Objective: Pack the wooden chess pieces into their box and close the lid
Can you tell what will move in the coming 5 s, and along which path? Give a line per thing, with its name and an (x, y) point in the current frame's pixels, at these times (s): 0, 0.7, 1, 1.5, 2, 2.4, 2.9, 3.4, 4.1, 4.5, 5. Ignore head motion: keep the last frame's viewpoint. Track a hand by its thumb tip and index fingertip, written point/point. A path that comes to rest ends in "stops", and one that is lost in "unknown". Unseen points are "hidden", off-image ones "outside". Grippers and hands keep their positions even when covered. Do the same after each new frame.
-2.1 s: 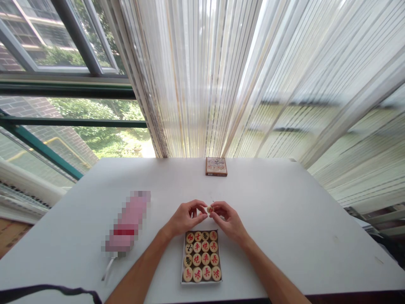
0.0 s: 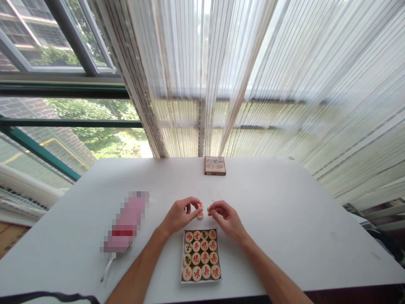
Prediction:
round wooden chess piece with red character: (209, 209) (211, 209) (211, 208) (211, 208) (211, 209) (207, 219) (204, 232) stops
left hand: (202, 210)/(201, 204) (199, 206)/(197, 205) (199, 206)/(198, 206) (198, 210)/(198, 209) (192, 233)/(194, 228) (190, 238)/(199, 236) (190, 236)/(199, 231) stops
right hand: (212, 211)/(211, 209) (212, 212)/(211, 206) (213, 209)/(209, 204) (212, 210)/(210, 206) (212, 210)/(209, 208) (207, 220)/(204, 220) (203, 232)/(204, 231) stops

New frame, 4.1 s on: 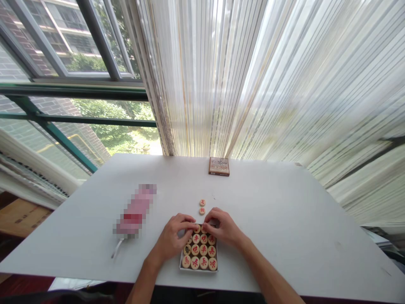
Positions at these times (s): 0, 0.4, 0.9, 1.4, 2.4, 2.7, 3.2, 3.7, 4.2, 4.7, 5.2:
round wooden chess piece with red character: (202, 211) (202, 211) (202, 211) (202, 211) (202, 211) (202, 211) (201, 209) (203, 201) (211, 205) stops
left hand: (192, 229)/(199, 227) (192, 228)/(199, 228) (192, 228)/(199, 227) (192, 228)/(199, 227) (200, 197)/(203, 193) (208, 206)/(202, 196) (202, 210)/(199, 203) (206, 204)/(206, 196) (215, 209)/(214, 204) (211, 211)/(211, 205) (210, 210)/(210, 205)
right hand: (206, 225)/(206, 225) (206, 226)/(206, 225) (205, 226)/(206, 225) (207, 221)/(207, 224) (215, 207)/(214, 211) (219, 203)/(217, 207) (218, 203)/(216, 207) (217, 204)/(215, 203) (216, 205)/(216, 205) (213, 207)/(212, 206) (213, 208)/(211, 206)

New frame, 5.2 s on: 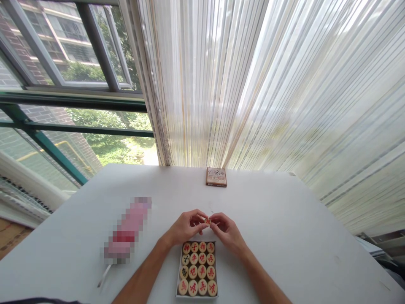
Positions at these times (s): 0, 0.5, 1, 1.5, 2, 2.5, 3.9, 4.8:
round wooden chess piece with red character: (208, 221) (203, 216) (204, 214) (203, 213) (199, 216) (186, 243) (184, 267) (185, 272)
left hand: (208, 225)/(208, 220) (205, 217)/(205, 213) (204, 218)/(205, 210) (204, 218)/(205, 209) (202, 221)/(199, 213) (187, 244)/(189, 239) (185, 263)/(186, 263) (188, 244)/(188, 236)
right hand: (211, 223)/(209, 221) (213, 221)/(211, 219) (213, 220)/(211, 219) (213, 220)/(211, 219) (212, 222)/(210, 222) (209, 232)/(203, 233) (201, 245)/(190, 249) (204, 234)/(201, 232)

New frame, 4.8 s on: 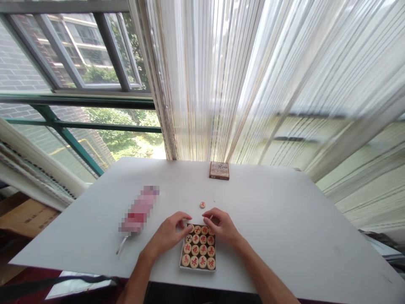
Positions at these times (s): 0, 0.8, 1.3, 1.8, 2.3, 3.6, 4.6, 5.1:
left hand: (192, 226)/(192, 220) (201, 191)/(202, 193) (205, 208)/(206, 199) (205, 207)/(206, 202) (209, 210)/(212, 202) stops
right hand: (206, 218)/(203, 217) (204, 222)/(200, 228) (217, 204)/(213, 210) (216, 204)/(213, 208) (213, 208)/(212, 205) stops

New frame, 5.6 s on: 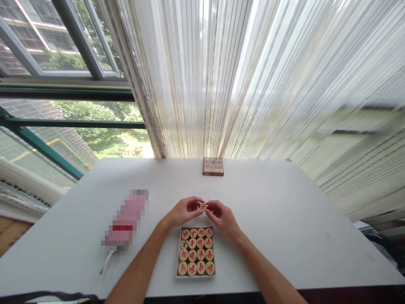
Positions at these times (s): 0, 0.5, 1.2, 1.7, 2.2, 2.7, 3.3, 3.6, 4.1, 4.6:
round wooden chess piece with red character: (203, 207) (198, 201) (187, 217) (180, 229) (182, 238) (184, 241) stops
left hand: (204, 211)/(206, 204) (200, 205)/(200, 198) (189, 219)/(187, 213) (181, 234)/(180, 225) (182, 244)/(182, 235) (184, 245)/(186, 235) (185, 247)/(187, 239) (185, 239)/(186, 238) (184, 260)/(184, 230) (182, 276)/(183, 230)
right hand: (207, 210)/(205, 206) (209, 208)/(206, 205) (210, 207)/(207, 204) (198, 230)/(190, 229) (196, 234)/(189, 238) (196, 232)/(188, 236) (196, 232)/(188, 235) (197, 228)/(189, 232) (200, 224)/(192, 220) (211, 287)/(209, 232)

